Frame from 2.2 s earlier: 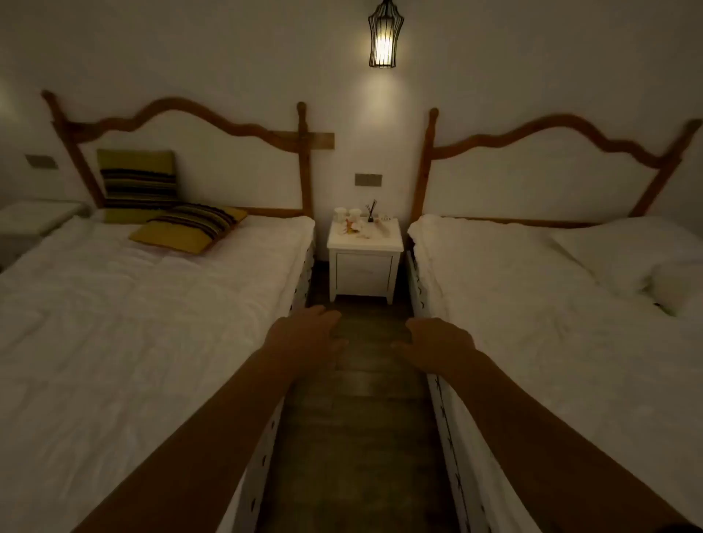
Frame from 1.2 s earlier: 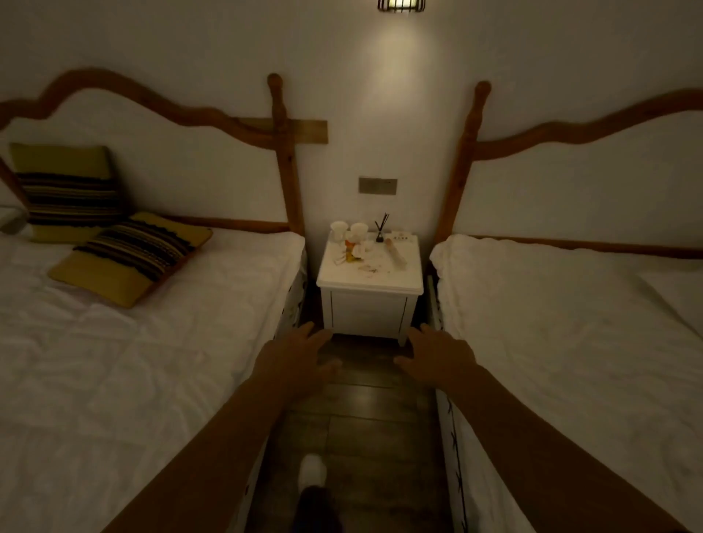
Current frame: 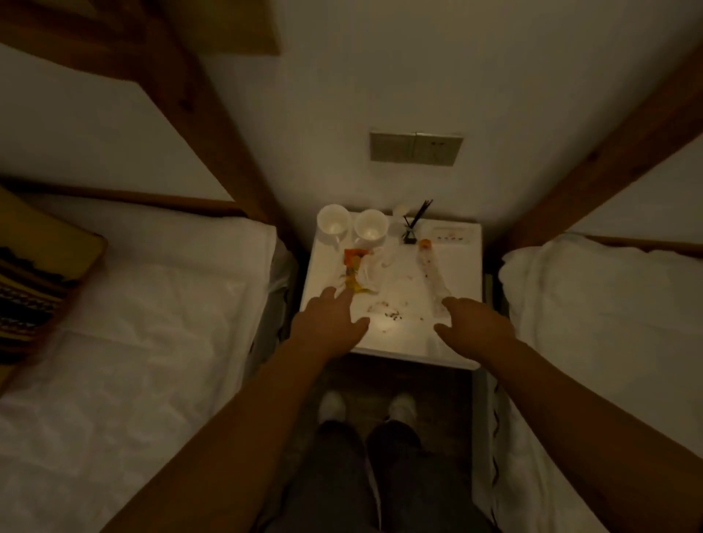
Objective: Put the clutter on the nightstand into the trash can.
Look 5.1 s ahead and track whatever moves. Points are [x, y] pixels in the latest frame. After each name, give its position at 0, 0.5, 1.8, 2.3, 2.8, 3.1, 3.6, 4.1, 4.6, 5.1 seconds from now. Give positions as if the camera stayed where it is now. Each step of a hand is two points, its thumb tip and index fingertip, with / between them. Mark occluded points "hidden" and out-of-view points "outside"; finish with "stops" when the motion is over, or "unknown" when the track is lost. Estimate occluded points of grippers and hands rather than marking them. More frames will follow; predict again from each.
crumpled tissue and snack wrappers: [360, 270] [368, 261] [324, 258] [120, 409] outside hidden hidden hidden hidden hidden
clear plastic bottle with orange cap: [433, 275] [428, 260] [380, 238] [204, 290] outside hidden hidden hidden hidden hidden
left hand: [369, 316]/[351, 284] [379, 270]/[344, 256] [317, 253]/[317, 236] [98, 425]/[85, 402] unknown
right hand: [433, 324]/[444, 303] [423, 291]/[425, 260] [382, 288]/[368, 241] [246, 333]/[188, 302] outside unknown

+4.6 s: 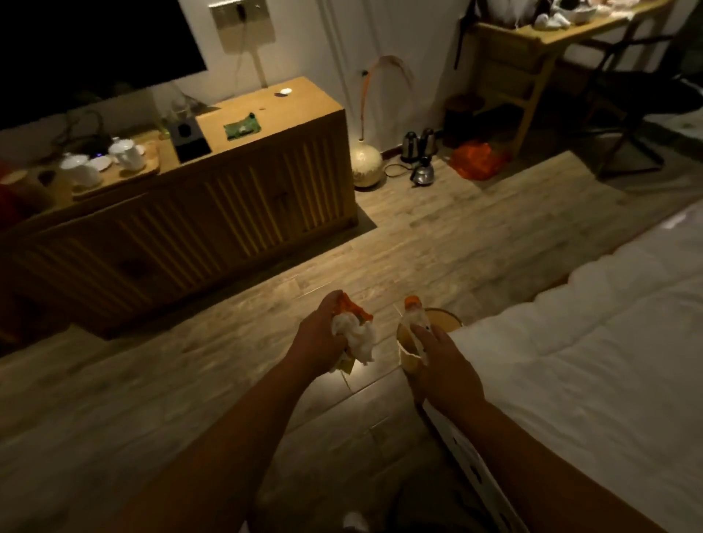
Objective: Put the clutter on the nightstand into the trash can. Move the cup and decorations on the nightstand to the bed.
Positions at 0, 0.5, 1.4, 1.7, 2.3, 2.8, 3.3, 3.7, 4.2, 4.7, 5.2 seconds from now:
crumpled tissue and snack wrappers: [353, 332] [404, 268] [431, 313] [429, 318] [432, 312] hidden hidden hidden hidden hidden hidden
clear plastic bottle with orange cap: [415, 323] [446, 274] [440, 323] [436, 328] hidden hidden hidden hidden hidden hidden hidden
left hand: [348, 331]/[338, 288] [395, 264]/[399, 238] [427, 309]/[435, 299] [428, 319]/[435, 312] [433, 296]/[438, 292] [473, 273]/[493, 262] [616, 405]/outside unknown
right hand: [413, 362]/[413, 323] [434, 298]/[442, 274] [426, 324]/[441, 320] [427, 328]/[442, 327] [432, 315]/[443, 317] [481, 299]/[511, 311] [587, 482]/outside outside unknown

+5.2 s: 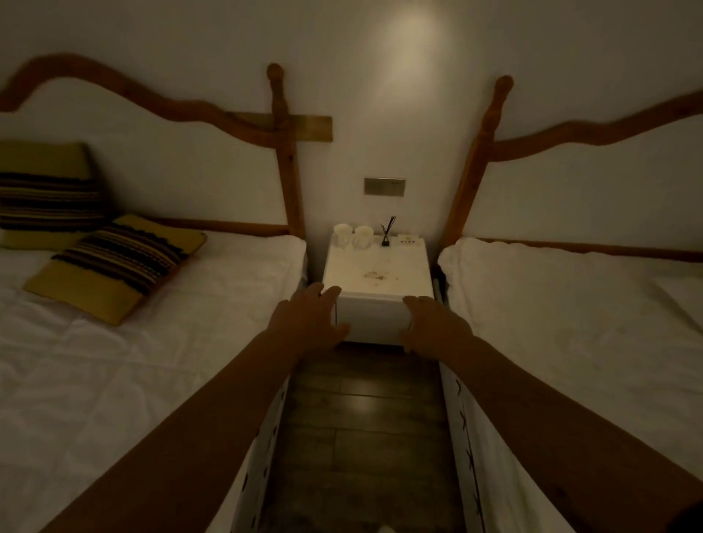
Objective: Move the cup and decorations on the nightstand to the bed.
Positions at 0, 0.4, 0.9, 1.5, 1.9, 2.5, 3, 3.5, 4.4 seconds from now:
white cup: [343, 234] [343, 234] [343, 234] [343, 234] [345, 236] [292, 242] [220, 293] [165, 382] [161, 390]
white cup: [364, 236] [364, 236] [364, 236] [364, 236] [359, 236] [307, 237] [237, 275] [187, 343] [181, 359]
left hand: [351, 325]/[336, 286] [346, 252]/[336, 231] [344, 213]/[337, 207] [349, 242]/[347, 224] [348, 238]/[347, 225] [300, 246]/[292, 231] [234, 292]/[214, 282] [185, 376]/[154, 375] [190, 383]/[148, 380]
right hand: [398, 334]/[406, 301] [368, 259]/[376, 239] [356, 222]/[364, 216] [351, 241]/[355, 227] [355, 241]/[355, 230] [309, 247]/[302, 231] [244, 283]/[225, 272] [199, 351]/[171, 345] [193, 373]/[164, 360]

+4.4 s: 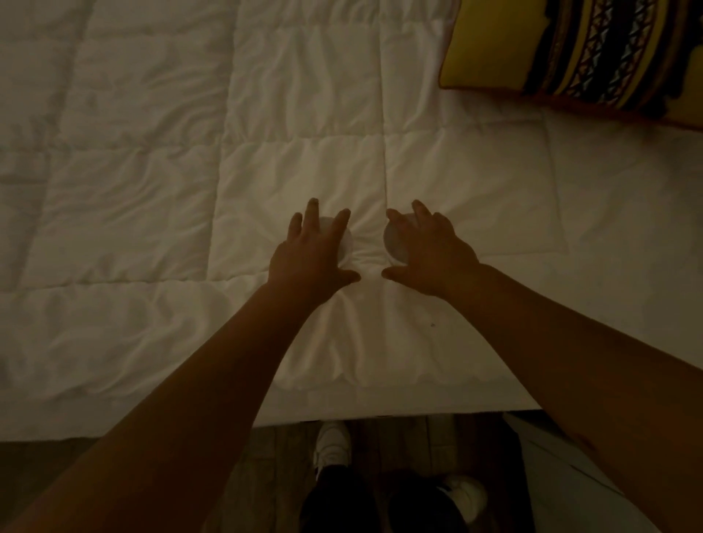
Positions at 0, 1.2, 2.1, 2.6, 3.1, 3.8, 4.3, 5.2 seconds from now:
reed diffuser with white flower: outside outside outside outside outside outside [554, 291] [507, 267]
small clear acrylic sign: outside outside outside outside outside outside [567, 280] [530, 271]
left hand: [357, 278]/[344, 206] outside outside outside outside outside [532, 280]/[536, 274] [496, 268]/[475, 236]
right hand: [379, 273]/[390, 208] outside outside outside outside outside [577, 282]/[567, 274] [538, 283]/[537, 242]

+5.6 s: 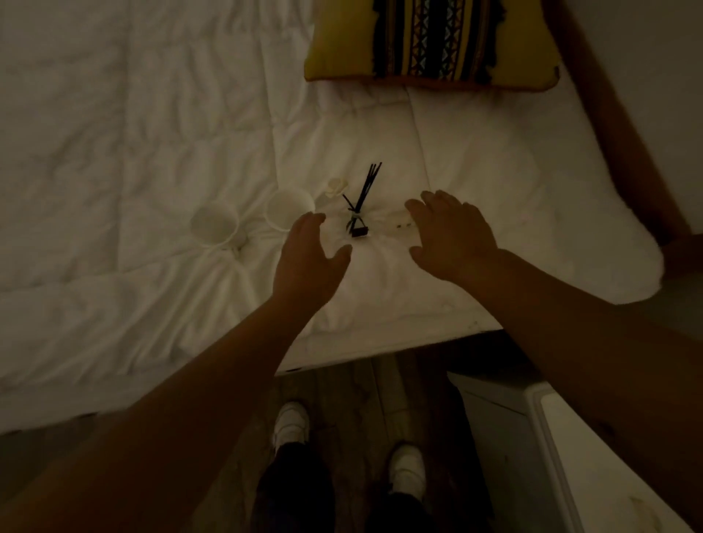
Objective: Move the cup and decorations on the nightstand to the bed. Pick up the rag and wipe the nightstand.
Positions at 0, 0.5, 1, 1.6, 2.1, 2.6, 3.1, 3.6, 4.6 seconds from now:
left hand: [349, 246]/[319, 213] outside unknown
right hand: [409, 244]/[411, 195] [271, 159]/outside unknown

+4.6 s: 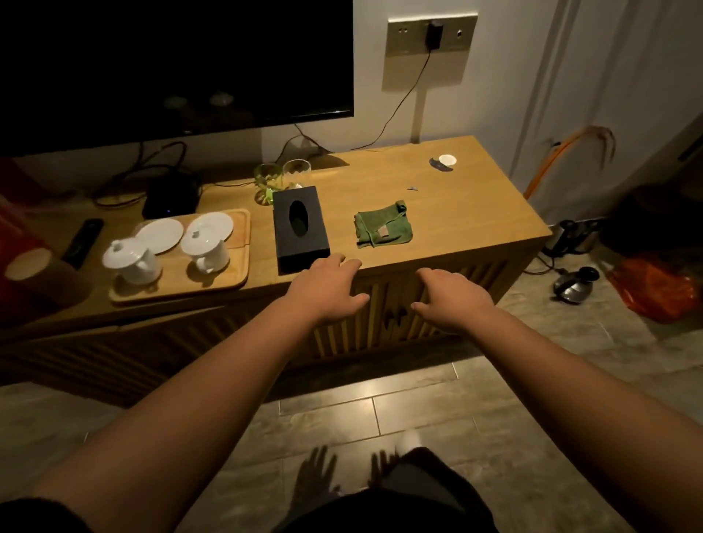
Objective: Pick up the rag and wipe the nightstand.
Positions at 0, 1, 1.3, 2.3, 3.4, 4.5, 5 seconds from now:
green rag: [383, 225] [383, 231] [384, 234] [442, 236] hidden hidden hidden
left hand: [368, 293]/[359, 257] [374, 219]/[372, 213] [374, 225]/[369, 222] [426, 213]/[436, 213] unknown
right hand: [411, 303]/[417, 273] [397, 213]/[389, 209] [389, 222]/[391, 219] [459, 243]/[458, 228] unknown

